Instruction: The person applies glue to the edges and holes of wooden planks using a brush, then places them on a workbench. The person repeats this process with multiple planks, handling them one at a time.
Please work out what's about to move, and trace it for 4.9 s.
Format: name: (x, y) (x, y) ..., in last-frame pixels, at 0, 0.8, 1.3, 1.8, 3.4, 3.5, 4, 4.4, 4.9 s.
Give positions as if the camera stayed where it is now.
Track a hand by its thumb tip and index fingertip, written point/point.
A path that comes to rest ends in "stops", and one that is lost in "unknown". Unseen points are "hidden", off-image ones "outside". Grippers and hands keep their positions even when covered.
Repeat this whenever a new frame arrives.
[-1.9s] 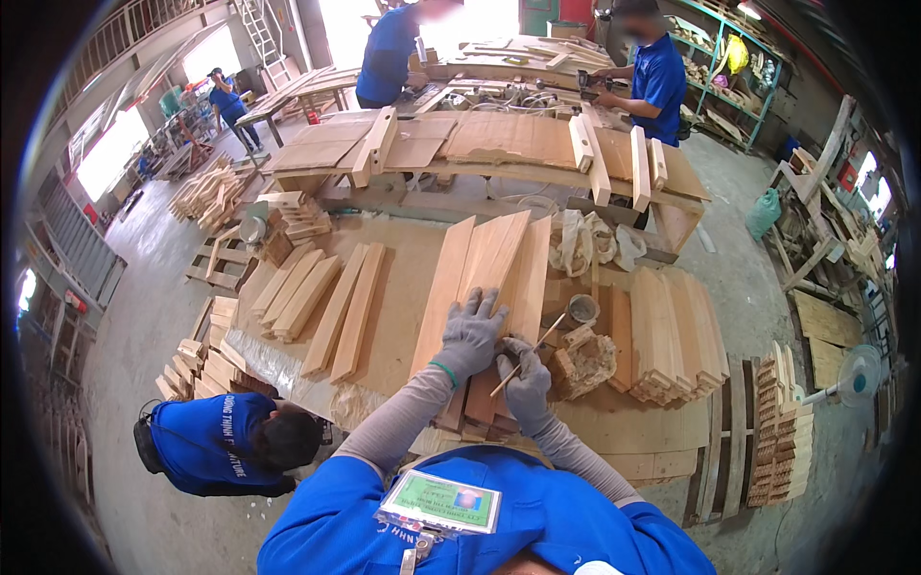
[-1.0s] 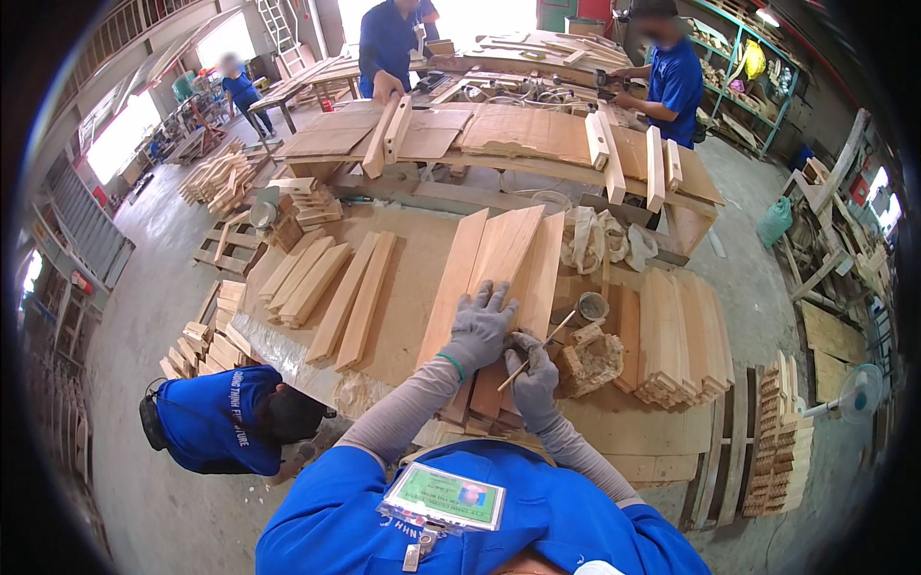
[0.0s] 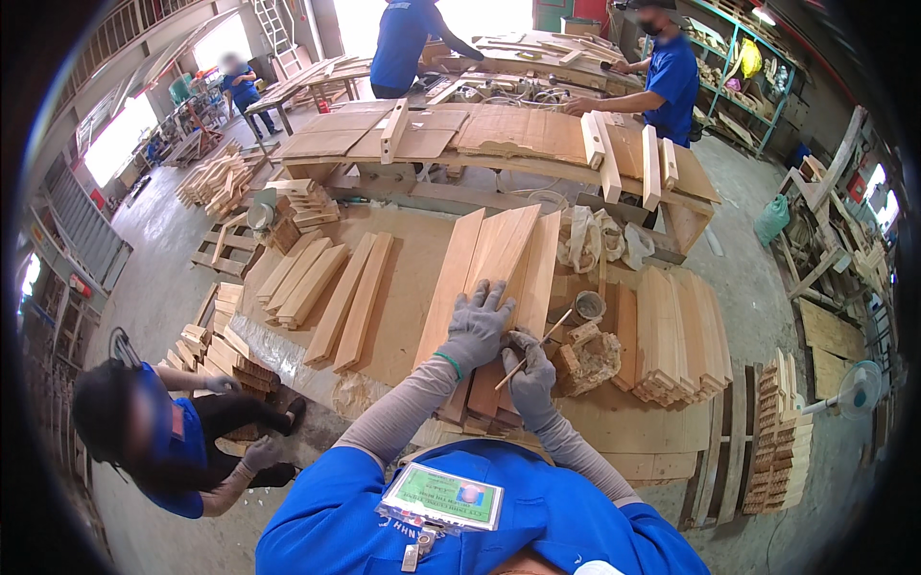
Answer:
thin wooden glue brush: (534, 351) (535, 351) (535, 350) (534, 349) (438, 249) (371, 230) (281, 203) (285, 206) (296, 214)
angled wooden plank with holes: (494, 279) (494, 279) (494, 279) (492, 281) (289, 380) (272, 375) (248, 376) (244, 374) (247, 368)
left hand: (502, 337)/(509, 301) (500, 336)/(509, 301) (501, 336)/(509, 299) (506, 328)/(499, 288) (278, 359)/(305, 364) (265, 368)/(289, 375) (255, 387)/(269, 388) stops
right hand: (507, 353)/(513, 338) (507, 353)/(514, 337) (508, 353)/(513, 337) (509, 353)/(514, 337) (432, 240)/(425, 235) (364, 228)/(362, 225) (274, 205)/(275, 204) (277, 210)/(279, 207) (292, 208)/(293, 209)

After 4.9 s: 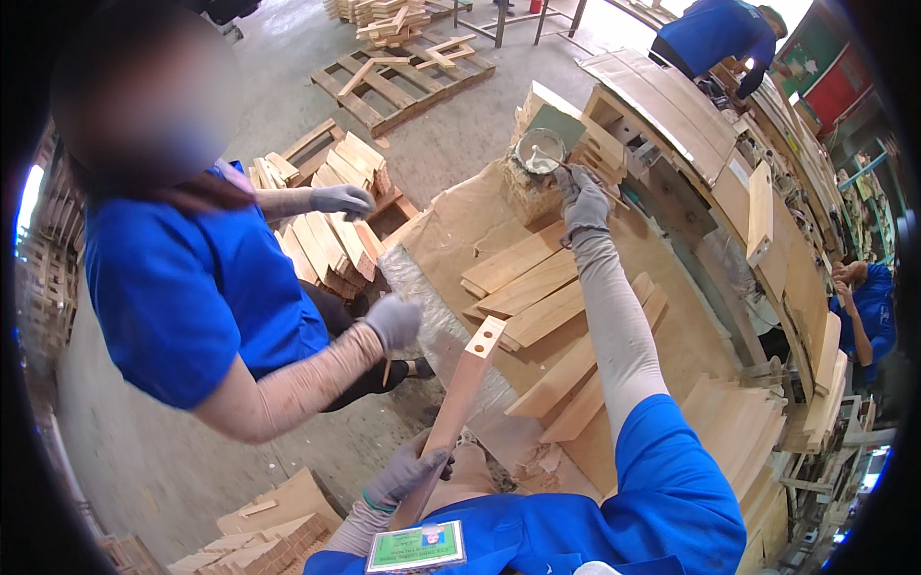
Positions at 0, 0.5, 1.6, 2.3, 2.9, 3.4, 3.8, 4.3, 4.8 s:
thin wooden glue brush: (580, 178) (582, 175) (581, 181) (701, 407) (721, 488) (719, 527) (766, 531) (799, 513) (787, 510)
angled wooden plank with holes: (443, 428) (446, 430) (452, 419) (517, 419) (555, 475) (589, 500) (597, 501) (607, 496) (610, 495)
left hand: (447, 451)/(450, 439) (444, 458)/(449, 441) (448, 451)/(454, 430) (513, 465)/(513, 406) (540, 521)/(551, 465) (585, 540)/(597, 490) (596, 541)/(600, 489) (597, 542)/(602, 489) (599, 543)/(608, 499)
right hand: (580, 166)/(579, 168) (570, 163)/(575, 164) (583, 171)/(578, 169) (717, 398)/(711, 399) (722, 487)/(731, 488) (713, 529)/(725, 531) (769, 526)/(766, 524) (792, 511)/(786, 510) (799, 502)/(794, 504)

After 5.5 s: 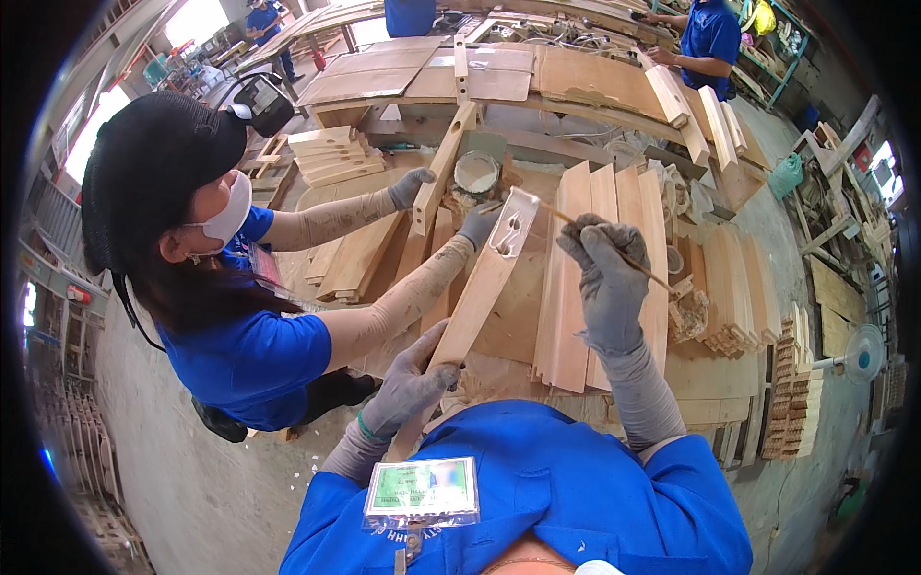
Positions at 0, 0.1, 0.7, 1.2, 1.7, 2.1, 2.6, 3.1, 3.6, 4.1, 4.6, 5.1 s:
thin wooden glue brush: (593, 240) (602, 238) (679, 166) (663, 219) (670, 131) (602, 250) (605, 256) (603, 248) (599, 256) (647, 310) (651, 313) (671, 271)
angled wooden plank with holes: (465, 319) (468, 320) (479, 243) (596, 85) (513, 99) (416, 94) (436, 82) (444, 80) stops
angled wooden plank with holes: hidden hidden hidden hidden (572, 266) (572, 266) (572, 266) (572, 266) (572, 266) (572, 266) (563, 250) (493, 246)
left hand: (461, 367)/(454, 323) (463, 369)/(455, 323) (491, 272)/(492, 247) (572, 135)/(528, 56) (484, 123)/(481, 100) (428, 82)/(426, 86) (432, 82)/(432, 79) (502, 34)/(503, 24) (615, 137)/(623, 98) (559, 388)/(544, 308) (561, 276)/(552, 261) (477, 303)/(488, 245)
right hand: (595, 237)/(598, 232) (601, 236)/(605, 231) (694, 190)/(674, 153) (626, 223)/(634, 171) (619, 155)/(632, 86) (588, 263)/(592, 226) (588, 268)/(589, 241) (589, 257)/(591, 232) (591, 257)/(589, 243) (625, 319)/(645, 290) (625, 317)/(646, 292) (682, 268)/(670, 247)

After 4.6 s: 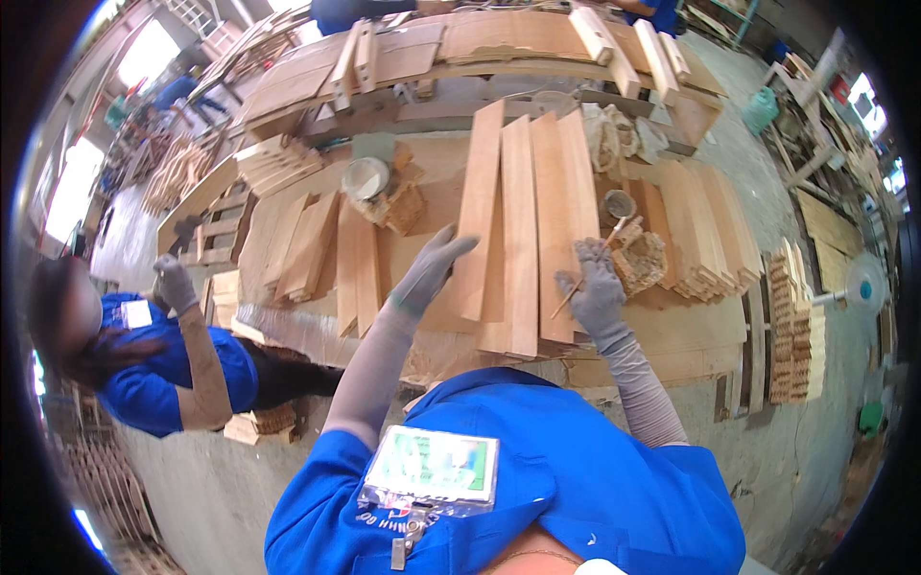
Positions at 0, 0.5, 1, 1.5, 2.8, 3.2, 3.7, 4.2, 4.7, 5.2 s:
thin wooden glue brush: (591, 266) (589, 214) (411, 161) (410, 171) (414, 174) (414, 120) (439, 147) (444, 177) (423, 179) (406, 175)
angled wooden plank with holes: (478, 213) (373, 226) (326, 356) (321, 380) (337, 386) (330, 334) (334, 179) (351, 172) (309, 250) (333, 328)
left hand: (473, 242)/(470, 227) (356, 290)/(373, 226) (314, 341)/(338, 347) (308, 378)/(327, 373) (330, 381)/(347, 386) (320, 330)/(340, 336) (326, 139)/(347, 154) (360, 134)/(370, 144) (301, 231)/(321, 249) (327, 308)/(345, 322)
right hand: (560, 274)/(582, 242) (600, 208)/(586, 186) (397, 164)/(398, 163) (390, 176)/(392, 174) (418, 165)/(413, 170) (417, 108)/(413, 114) (447, 137)/(438, 141) (455, 171)/(446, 174) (422, 168)/(418, 172) (399, 172)/(396, 170)

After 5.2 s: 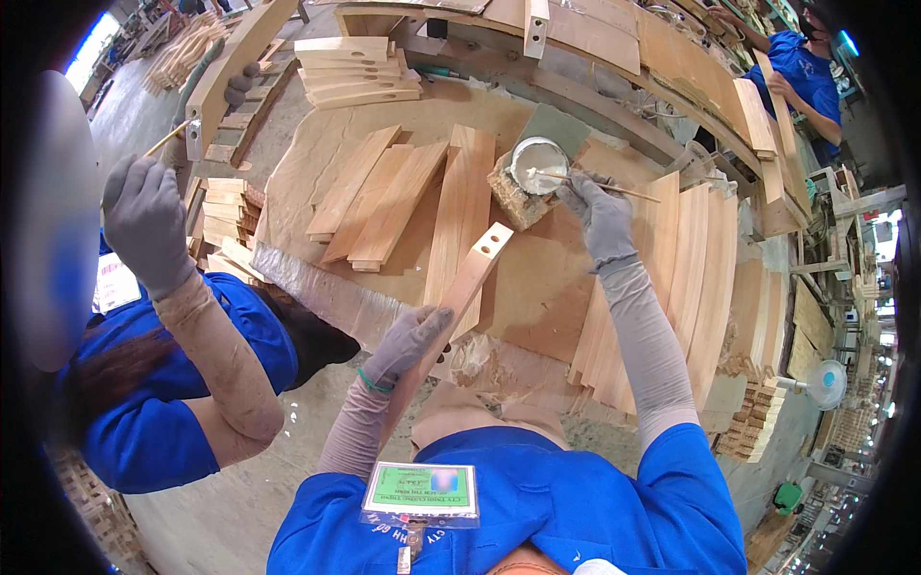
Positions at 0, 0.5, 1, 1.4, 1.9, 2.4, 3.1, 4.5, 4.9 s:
thin wooden glue brush: (593, 185) (587, 196) (579, 191) (591, 195) (609, 211) (643, 280) (671, 341) (687, 260) (699, 267)
angled wooden plank with holes: (436, 331) (424, 347) (423, 335) (435, 318) (439, 316) (470, 343) (514, 379) (498, 404) (500, 405)
left hand: (446, 312)/(451, 325) (440, 315)/(446, 328) (437, 312)/(444, 323) (453, 290)/(455, 301) (454, 300)/(457, 307) (486, 341)/(484, 329) (532, 383)/(526, 362) (521, 411)/(500, 381) (522, 413)/(504, 383)
right hand: (586, 177)/(581, 172) (591, 183)/(583, 179) (587, 182)/(578, 180) (591, 184)/(584, 179) (606, 201)/(599, 196) (635, 268)/(639, 266) (647, 335)/(664, 336) (648, 290)/(645, 281) (658, 294)/(657, 281)

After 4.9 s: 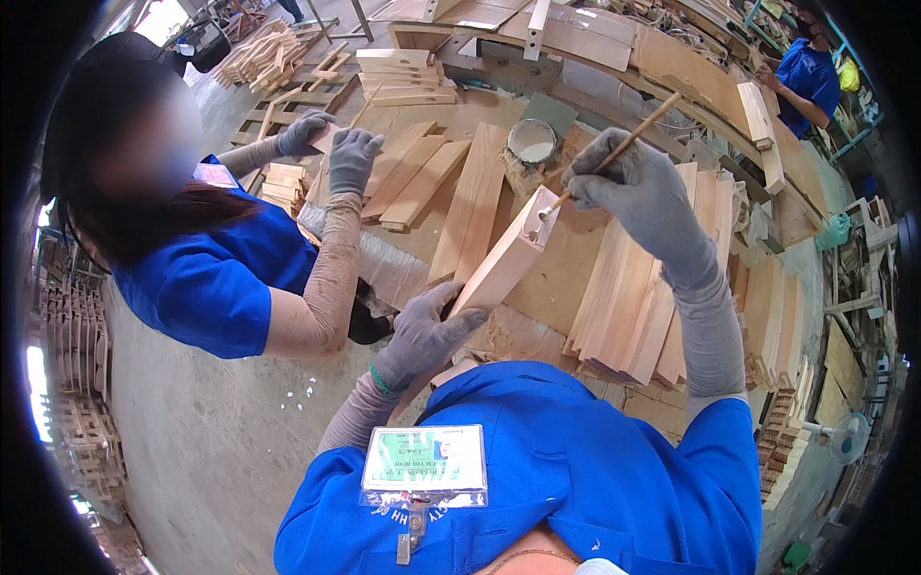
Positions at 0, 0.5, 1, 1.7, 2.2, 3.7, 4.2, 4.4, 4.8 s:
thin wooden glue brush: (614, 154) (631, 152) (624, 125) (644, 135) (692, 123) (692, 268) (749, 310) (740, 298) (820, 341)
angled wooden plank with holes: (468, 309) (493, 299) (487, 300) (475, 322) (494, 325) (526, 325) (581, 328) (572, 325) (541, 321)
left hand: (483, 313)/(477, 297) (515, 297)/(498, 286) (514, 290)/(495, 284) (501, 317)/(486, 310) (516, 327)/(511, 313) (533, 347)/(534, 334) (585, 341)/(566, 333) (576, 345)/(556, 334) (544, 340)/(545, 316)
right hand: (580, 177)/(579, 168) (607, 165)/(611, 159) (597, 139)/(600, 137) (633, 137)/(628, 124) (711, 122)/(695, 104) (725, 268)/(714, 266) (751, 306)/(741, 299) (741, 294)/(731, 289) (828, 336)/(824, 319)

